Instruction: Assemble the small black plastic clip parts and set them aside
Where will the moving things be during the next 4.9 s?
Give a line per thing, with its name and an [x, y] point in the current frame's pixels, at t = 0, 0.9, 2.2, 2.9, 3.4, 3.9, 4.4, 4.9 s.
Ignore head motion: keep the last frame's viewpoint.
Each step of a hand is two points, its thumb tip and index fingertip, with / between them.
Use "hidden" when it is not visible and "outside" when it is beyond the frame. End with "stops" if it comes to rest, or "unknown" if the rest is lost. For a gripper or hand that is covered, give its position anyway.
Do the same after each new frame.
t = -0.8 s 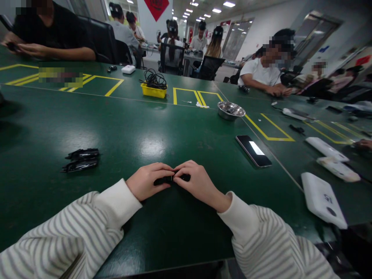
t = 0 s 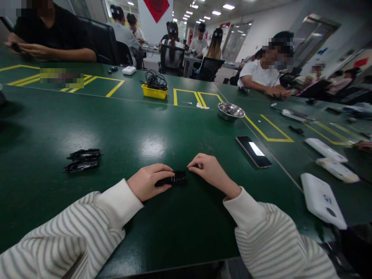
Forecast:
black plastic clip: [173, 178] [174, 177] [185, 171] [235, 168] [250, 162] stops
black plastic clip: [84, 154] [84, 154] [84, 154] [84, 154] [84, 154] [87, 146] [165, 155] [175, 158]
left hand: [170, 184]/[175, 176] [170, 183]/[176, 175] [180, 176]/[185, 169] [233, 174]/[236, 167] [145, 161]/[137, 144] [111, 153]/[105, 140] [167, 162]/[173, 150] [167, 159]/[167, 144]
right hand: [190, 169]/[188, 168] [180, 177]/[178, 180] [190, 176]/[185, 172] [236, 174]/[241, 172] [245, 165]/[252, 162] [228, 158]/[229, 155] [173, 165]/[174, 151] [178, 168]/[177, 155]

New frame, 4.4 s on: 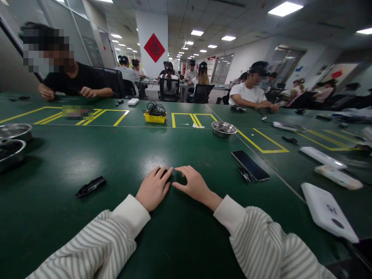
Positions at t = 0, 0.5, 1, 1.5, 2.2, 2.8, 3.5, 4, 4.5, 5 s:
black plastic clip: [165, 175] [174, 177] [175, 179] [169, 182] [172, 198] [173, 197] [173, 198] [175, 196] stops
left hand: [168, 182]/[173, 169] [168, 179]/[167, 164] [176, 178]/[176, 166] [169, 185]/[166, 177] [171, 205]/[177, 192] [173, 205]/[177, 193] [171, 203]/[178, 192] stops
right hand: [174, 184]/[174, 170] [179, 187]/[177, 174] [175, 187]/[177, 182] [186, 182]/[186, 180] [184, 189]/[182, 189] [176, 199]/[175, 199] [176, 198]/[175, 200] [186, 181]/[185, 183] [187, 181]/[187, 183] [188, 188]/[188, 188]

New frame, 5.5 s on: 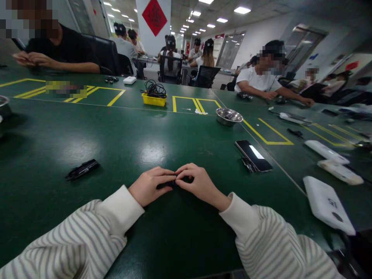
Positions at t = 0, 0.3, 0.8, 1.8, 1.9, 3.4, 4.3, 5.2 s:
right hand: [178, 181]/[177, 182] [178, 181]/[177, 183] [178, 182]/[176, 183] [179, 181]/[177, 183] [179, 182]/[177, 184] [193, 172]/[191, 174] [200, 180]/[198, 181] [180, 182]/[179, 184]

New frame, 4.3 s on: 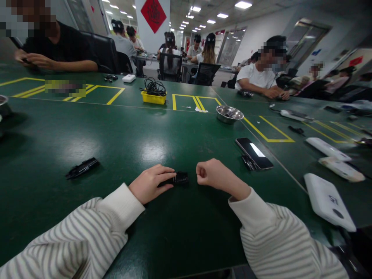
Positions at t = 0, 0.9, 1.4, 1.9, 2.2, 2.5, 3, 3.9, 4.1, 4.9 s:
black plastic clip: hidden [176, 178] [176, 177] [178, 176] [168, 161] [166, 158] [169, 169] [175, 175] [176, 175] [215, 173]
right hand: [200, 178]/[199, 179] [180, 180]/[179, 182] [181, 185]/[177, 179] [193, 160]/[189, 159] [183, 171]/[181, 172] [171, 188]/[171, 186] [178, 187]/[177, 187] [179, 176]/[178, 177] [180, 178]/[178, 177] [218, 180]/[214, 176]

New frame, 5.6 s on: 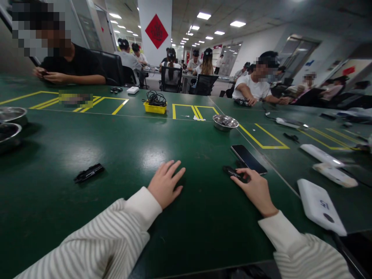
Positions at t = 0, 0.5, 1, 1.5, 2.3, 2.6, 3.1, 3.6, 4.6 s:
black plastic clip: [90, 173] [105, 169] [172, 172] [172, 175] [172, 173] [162, 169] [168, 185] [167, 191] [168, 189]
left hand: [181, 185]/[186, 170] [114, 174]/[114, 160] [169, 181]/[178, 166] [166, 176]/[166, 161] [172, 179]/[176, 163] [167, 175]/[168, 161] [169, 192]/[170, 181] [168, 198]/[173, 186] [167, 195]/[176, 184]
right hand: [233, 177]/[237, 172] [208, 178]/[206, 174] [174, 176]/[176, 161] [176, 182]/[173, 171] [173, 181]/[172, 173] [177, 187]/[174, 172] [190, 193]/[189, 194] [177, 187]/[176, 187] [172, 191]/[172, 191]

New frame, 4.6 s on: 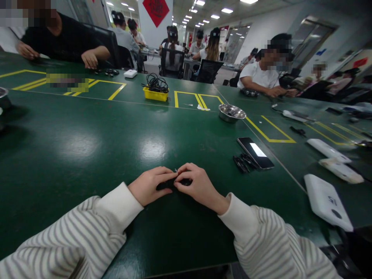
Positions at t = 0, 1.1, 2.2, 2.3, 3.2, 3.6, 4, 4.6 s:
black plastic clip: [174, 184] [179, 190] [176, 182] [176, 182] [176, 184] [175, 176] stops
left hand: [171, 188]/[181, 177] [174, 196]/[183, 188] [171, 186]/[179, 178] [171, 186]/[179, 178] [170, 188]/[178, 181] [168, 182]/[174, 175] stops
right hand: [177, 184]/[176, 184] [190, 177]/[188, 179] [178, 181]/[177, 183] [178, 181]/[177, 183] [190, 170]/[188, 171] [182, 173]/[181, 175] [178, 176]/[177, 178] [178, 180]/[175, 176]

